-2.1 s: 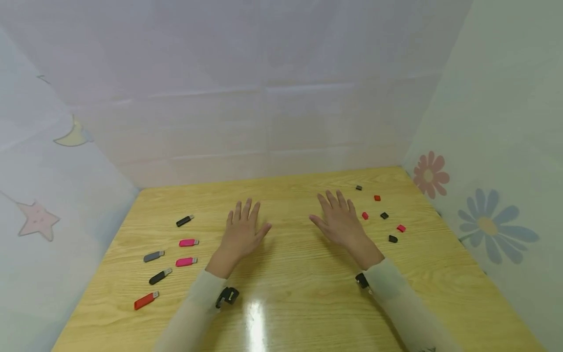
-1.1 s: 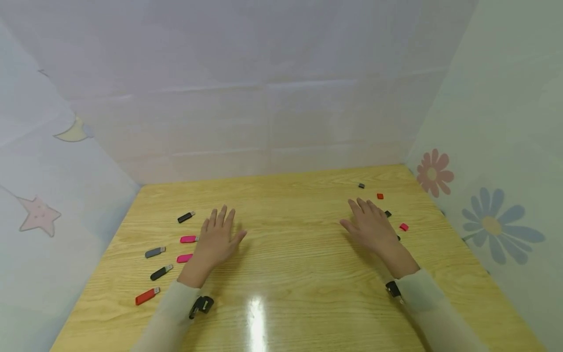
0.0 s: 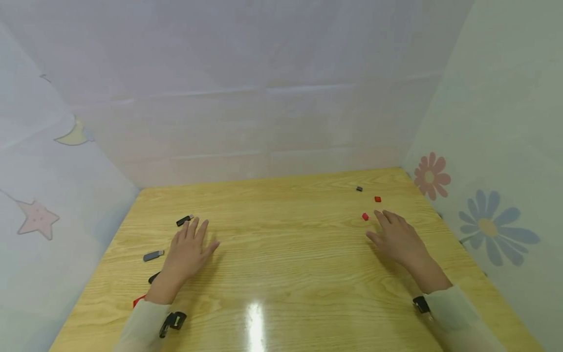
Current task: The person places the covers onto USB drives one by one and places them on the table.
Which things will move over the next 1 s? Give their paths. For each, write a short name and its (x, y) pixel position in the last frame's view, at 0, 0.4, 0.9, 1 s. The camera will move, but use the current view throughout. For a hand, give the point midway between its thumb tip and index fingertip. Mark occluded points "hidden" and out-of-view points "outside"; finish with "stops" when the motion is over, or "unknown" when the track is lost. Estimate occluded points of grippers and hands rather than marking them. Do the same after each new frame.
left hand: (216, 233) (204, 236) (192, 242) (189, 243)
right hand: (378, 224) (384, 226) (389, 231) (390, 231)

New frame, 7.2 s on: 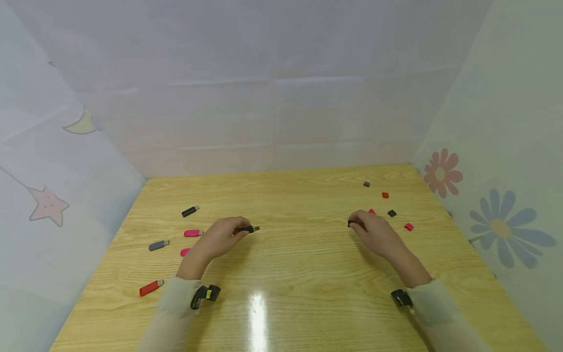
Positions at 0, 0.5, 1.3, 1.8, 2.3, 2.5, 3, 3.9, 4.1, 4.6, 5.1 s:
black USB drive: (247, 229) (255, 228) (268, 228) (277, 227) (281, 228) (284, 227) (289, 228) stops
black USB cap: (350, 223) (341, 223) (331, 224) (324, 224) (317, 227) (314, 226) (311, 228) (307, 227) stops
left hand: (255, 233) (263, 232) (276, 231) (285, 231) (290, 231) (292, 231) (296, 231) stops
right hand: (357, 224) (348, 224) (337, 226) (330, 227) (322, 229) (319, 229) (316, 230) (311, 230) stops

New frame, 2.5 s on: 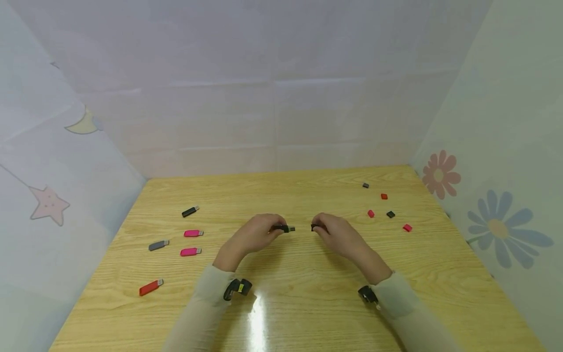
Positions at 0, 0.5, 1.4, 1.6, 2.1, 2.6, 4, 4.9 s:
black USB cap: (313, 227) (310, 228) (306, 228) stops
left hand: (291, 231) (295, 231) (299, 231) stops
right hand: (319, 230) (315, 230) (310, 230) stops

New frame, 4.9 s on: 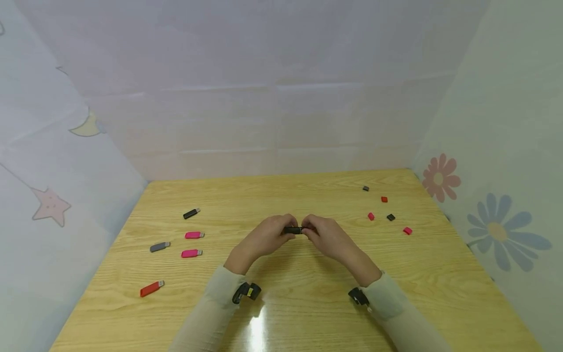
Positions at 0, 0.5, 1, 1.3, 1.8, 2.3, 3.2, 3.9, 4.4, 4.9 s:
black USB drive: (292, 230) (283, 229) (274, 232) (271, 234) (268, 242) (269, 250) stops
black USB cap: (303, 230) (293, 232) (283, 233) (280, 235) (278, 243) (278, 251) stops
left hand: (302, 234) (291, 234) (279, 237) (276, 239) (275, 246) (275, 253) (275, 252) (245, 252) (234, 254) (220, 253)
right hand: (308, 232) (319, 230) (328, 231) (332, 232) (338, 234) (342, 233) (355, 233) (369, 232) (376, 233) (380, 228)

